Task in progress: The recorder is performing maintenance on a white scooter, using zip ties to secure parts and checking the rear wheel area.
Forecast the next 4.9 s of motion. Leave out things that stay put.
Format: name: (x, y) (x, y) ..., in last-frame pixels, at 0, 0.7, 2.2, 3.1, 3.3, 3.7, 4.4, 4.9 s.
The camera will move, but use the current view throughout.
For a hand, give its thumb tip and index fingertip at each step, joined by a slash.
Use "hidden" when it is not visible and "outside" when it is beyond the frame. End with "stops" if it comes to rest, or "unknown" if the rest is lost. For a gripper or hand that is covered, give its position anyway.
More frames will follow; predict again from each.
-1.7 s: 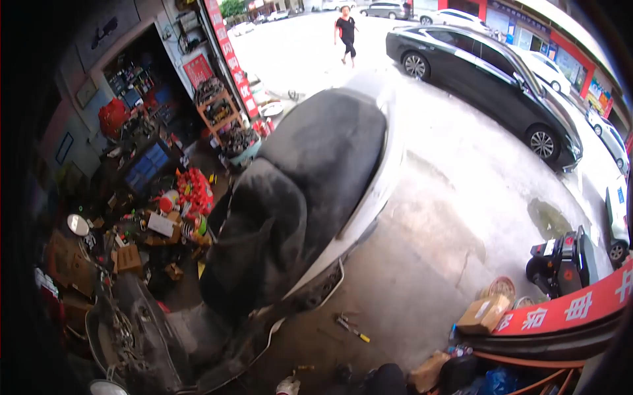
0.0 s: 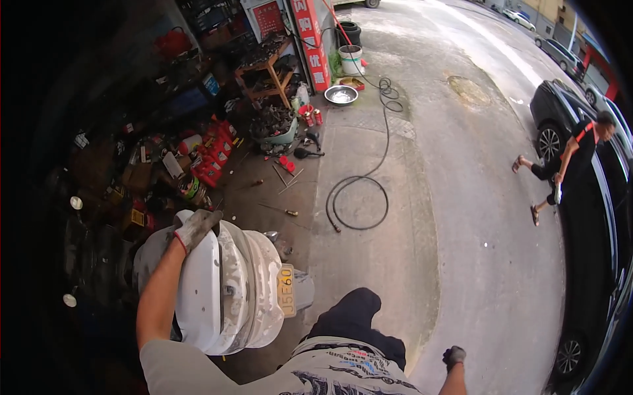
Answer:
black air hose: (368, 176) (368, 176) (367, 202) (409, 139) (407, 147) (385, 135) (390, 124) (381, 114)
left hand: (219, 215)/(212, 229) (250, 165)/(255, 167) (412, 261)/(415, 264) (304, 190)/(308, 193) (301, 166)/(303, 172) (281, 104)/(280, 109) (252, 59)/(246, 62) (241, 61)/(238, 62)
right hand: (451, 346)/(451, 347) (451, 238)/(450, 239) (352, 191)/(351, 191) (429, 99)/(432, 101) (418, 108)/(419, 108) (408, 106)/(410, 106) (414, 105)/(416, 108) (400, 87)/(402, 88)

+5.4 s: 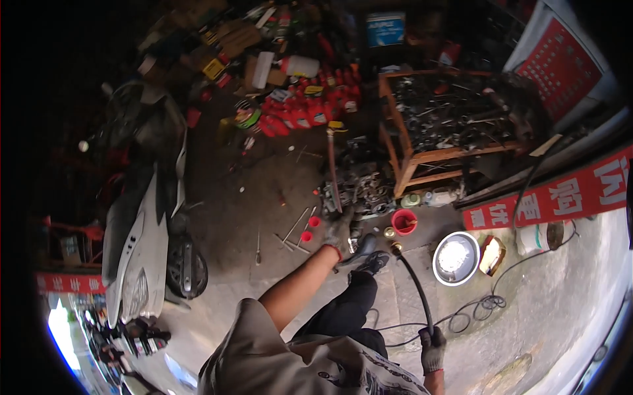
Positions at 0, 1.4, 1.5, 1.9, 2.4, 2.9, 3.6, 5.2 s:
black air hose: (419, 292) (249, 363) (244, 362) (233, 369) (226, 364) (229, 380) (204, 364) (201, 297)
reddish-brown tire inflator wand: (333, 178) (206, 351) (203, 353) (202, 360) (210, 359) outside (209, 384) (227, 313)
left hand: (352, 206)/(358, 210) (197, 367)/(201, 365) (195, 369)/(200, 368) (191, 374)/(194, 372) (200, 367)/(199, 368) outside/(217, 394) (191, 377)/(193, 375) (197, 296)/(188, 284)
right hand: (424, 331)/(424, 334) (226, 377)/(231, 372) (222, 375)/(228, 371) (214, 382)/(219, 377) (208, 378)/(214, 374) (212, 392)/(213, 387) (185, 373)/(190, 369) (193, 297)/(193, 289)

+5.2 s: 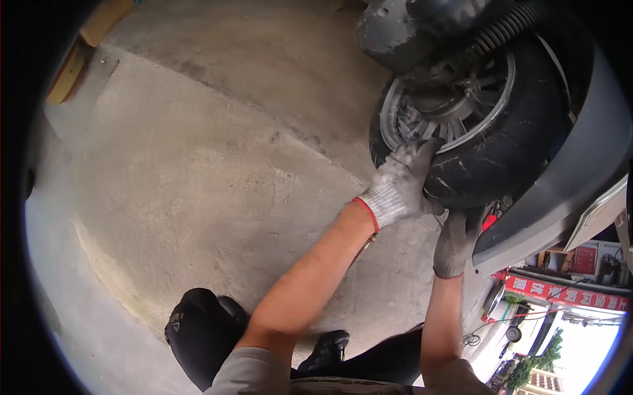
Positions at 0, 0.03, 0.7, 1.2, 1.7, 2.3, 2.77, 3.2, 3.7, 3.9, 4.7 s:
black air hose: (437, 219) (441, 221) (436, 220) (395, 215) (395, 215) (395, 215) (395, 215) (395, 215) (384, 214) (383, 213) (409, 301)
reddish-brown tire inflator wand: (368, 243) (368, 243) (368, 243) (368, 243) (368, 243) (368, 243) (368, 243) (368, 243) (346, 238) (310, 253) (328, 256)
scooter rear wheel: (460, 114) (464, 117) (463, 111) (425, 118) (466, 114) (464, 125) stops
left hand: (432, 206)/(429, 139) (435, 207)/(433, 140) (445, 208)/(433, 145) (445, 195)/(438, 132) (409, 134)/(406, 133) (427, 145)/(415, 146) (421, 144)/(411, 148) (427, 136)/(416, 140) (429, 144)/(424, 141) (413, 141)/(408, 139) (418, 139)/(413, 143)
right hand: (454, 210)/(470, 185) (459, 204)/(475, 182) (454, 198)/(473, 177) (447, 166)/(456, 153) (470, 207)/(482, 186) (464, 216)/(470, 197) (458, 214)/(467, 194) (346, 275)/(350, 264) (321, 275)/(321, 265) (300, 260)/(303, 253) (308, 264)/(313, 268)

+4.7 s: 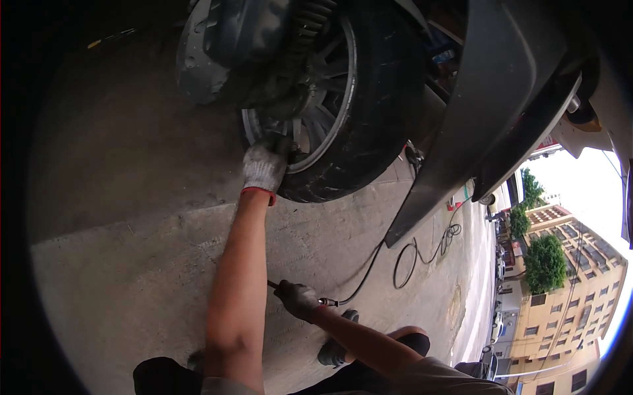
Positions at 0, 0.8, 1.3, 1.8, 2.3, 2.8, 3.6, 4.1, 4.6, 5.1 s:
black air hose: (367, 272) (360, 282) (356, 285) (309, 334) (298, 328) (295, 326) (296, 328) (301, 319) stops
reddish-brown tire inflator wand: (282, 289) (278, 238) (280, 223) (262, 218) (269, 205) (268, 201) stops
left hand: (281, 139)/(279, 142) (197, 186)/(192, 184) (267, 164)/(268, 167) (267, 156)/(274, 156) (280, 138)/(285, 140) (283, 135)/(290, 140) (285, 137)/(293, 145) stops
right hand: (274, 293)/(280, 292) (287, 261)/(284, 269) (285, 241)/(282, 251) (265, 243)/(259, 259) (260, 227)/(259, 238) (259, 223)/(255, 232) (259, 223)/(256, 231) (260, 225)/(262, 230) stops

